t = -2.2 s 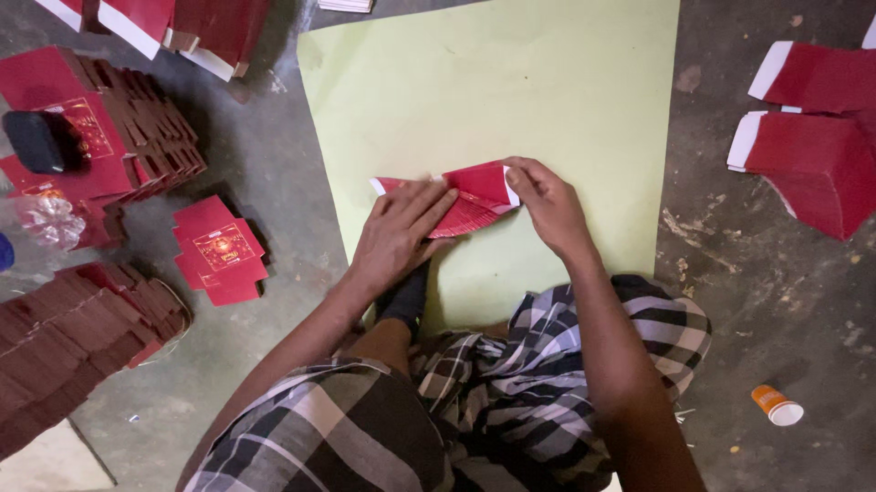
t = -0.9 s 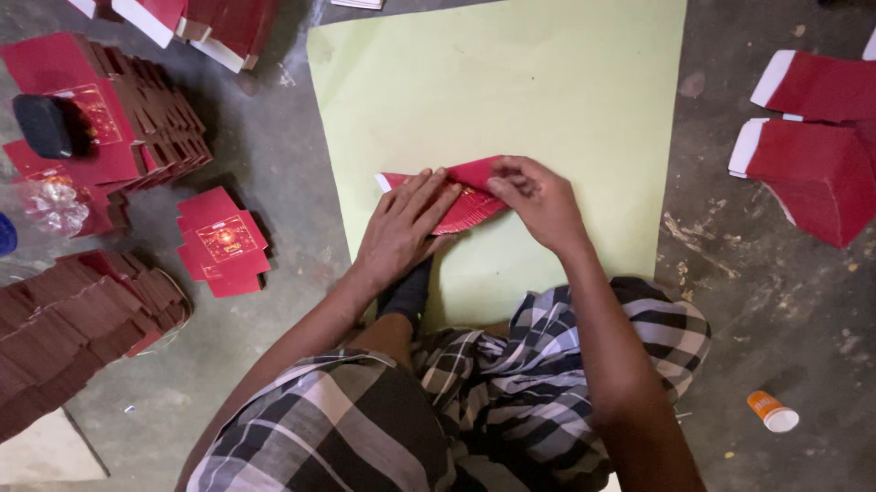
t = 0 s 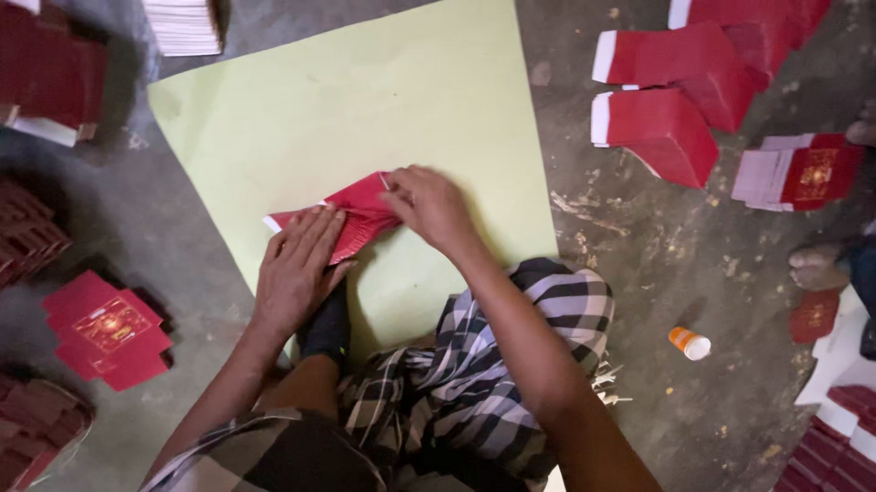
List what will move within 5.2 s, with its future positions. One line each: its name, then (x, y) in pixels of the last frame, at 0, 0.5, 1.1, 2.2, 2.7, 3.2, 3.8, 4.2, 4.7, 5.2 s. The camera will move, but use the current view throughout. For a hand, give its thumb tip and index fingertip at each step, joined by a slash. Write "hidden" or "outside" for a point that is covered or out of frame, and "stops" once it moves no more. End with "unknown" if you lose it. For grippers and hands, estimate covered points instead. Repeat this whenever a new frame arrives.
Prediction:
left hand: (355, 264)/(343, 211) (355, 263)/(344, 210) (354, 261)/(342, 209) (353, 262)/(334, 210) (353, 260)/(337, 208) (350, 259)/(334, 211) (343, 255)/(329, 210) (343, 248)/(331, 209) (320, 243)/(324, 207) (316, 243)/(321, 213)
right hand: (375, 199)/(382, 181) (376, 202)/(381, 181) (372, 192)/(374, 176) (361, 196)/(370, 176) (360, 200)/(369, 177) (358, 195)/(367, 176) (353, 195)/(361, 171) (356, 198)/(361, 172) (351, 197)/(355, 171) (342, 197)/(350, 174)

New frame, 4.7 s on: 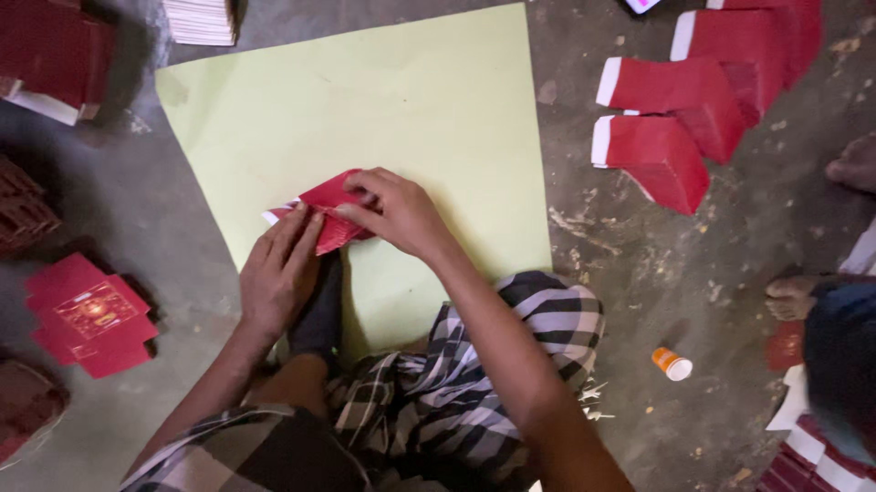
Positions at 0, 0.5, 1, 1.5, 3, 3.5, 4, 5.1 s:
bunch of red cardboard box blanks with gold print: (328, 212) (323, 217) (321, 212) (321, 213) (321, 217) (319, 223) (326, 227) (310, 221)
left hand: (311, 252)/(319, 215) (308, 252)/(315, 221) (303, 254)/(308, 223) (300, 252)/(305, 219) (301, 249)/(292, 219) (298, 258)/(285, 228) (298, 255)/(286, 227) (295, 254)/(275, 228)
right hand: (346, 207)/(352, 181) (338, 207)/(347, 184) (331, 205)/(338, 181) (342, 201)/(346, 177) (338, 206)/(346, 191) (333, 211)/(341, 188) (331, 211)/(341, 188) (314, 211)/(321, 189)

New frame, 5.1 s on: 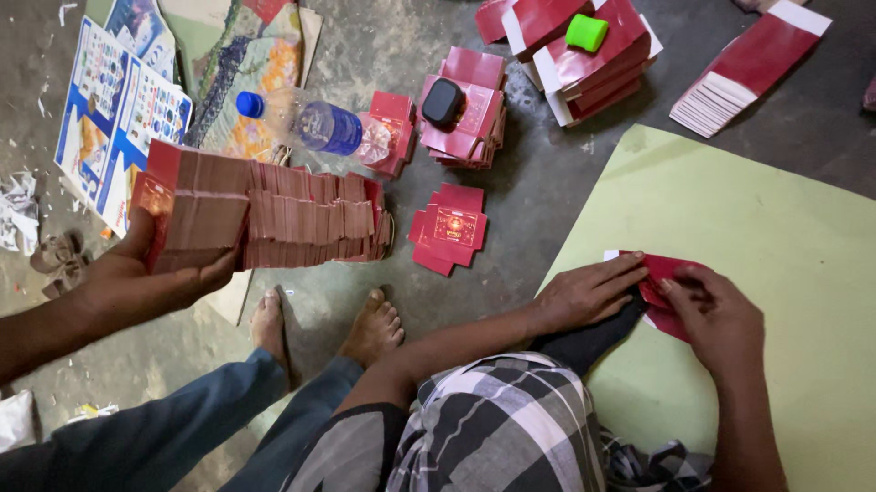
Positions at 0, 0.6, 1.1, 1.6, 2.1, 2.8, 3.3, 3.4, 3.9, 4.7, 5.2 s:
bunch of red cardboard box blanks with gold print: (664, 290) (661, 296) (658, 287) (661, 294) (658, 301) (691, 303) (705, 302) (696, 310) (701, 312) (727, 310) (722, 314)
narrow stack of red blanks with white ends: (750, 68) (750, 68) (750, 68) (750, 68) (750, 68) (750, 68) (750, 68) (750, 68) (750, 68) (750, 68) (783, 54)
left hand: (627, 301)/(640, 274) (626, 298)/(643, 272) (624, 295)/(637, 270) (626, 299)/(639, 272) (626, 301)/(641, 273) (677, 301)/(688, 257) (684, 302)/(703, 261) (686, 305)/(708, 263) (651, 290)/(660, 286) (773, 60)/(792, 79) (761, 70)/(778, 85)
right hand: (673, 285)/(688, 273) (694, 282)/(679, 278) (672, 287)/(687, 276) (673, 285)/(687, 273) (674, 288)/(685, 277) (713, 325)/(750, 315) (725, 340)/(754, 343) (702, 330)/(706, 347) (792, 359)/(791, 367) (797, 326)/(794, 331) (791, 322)/(793, 330)

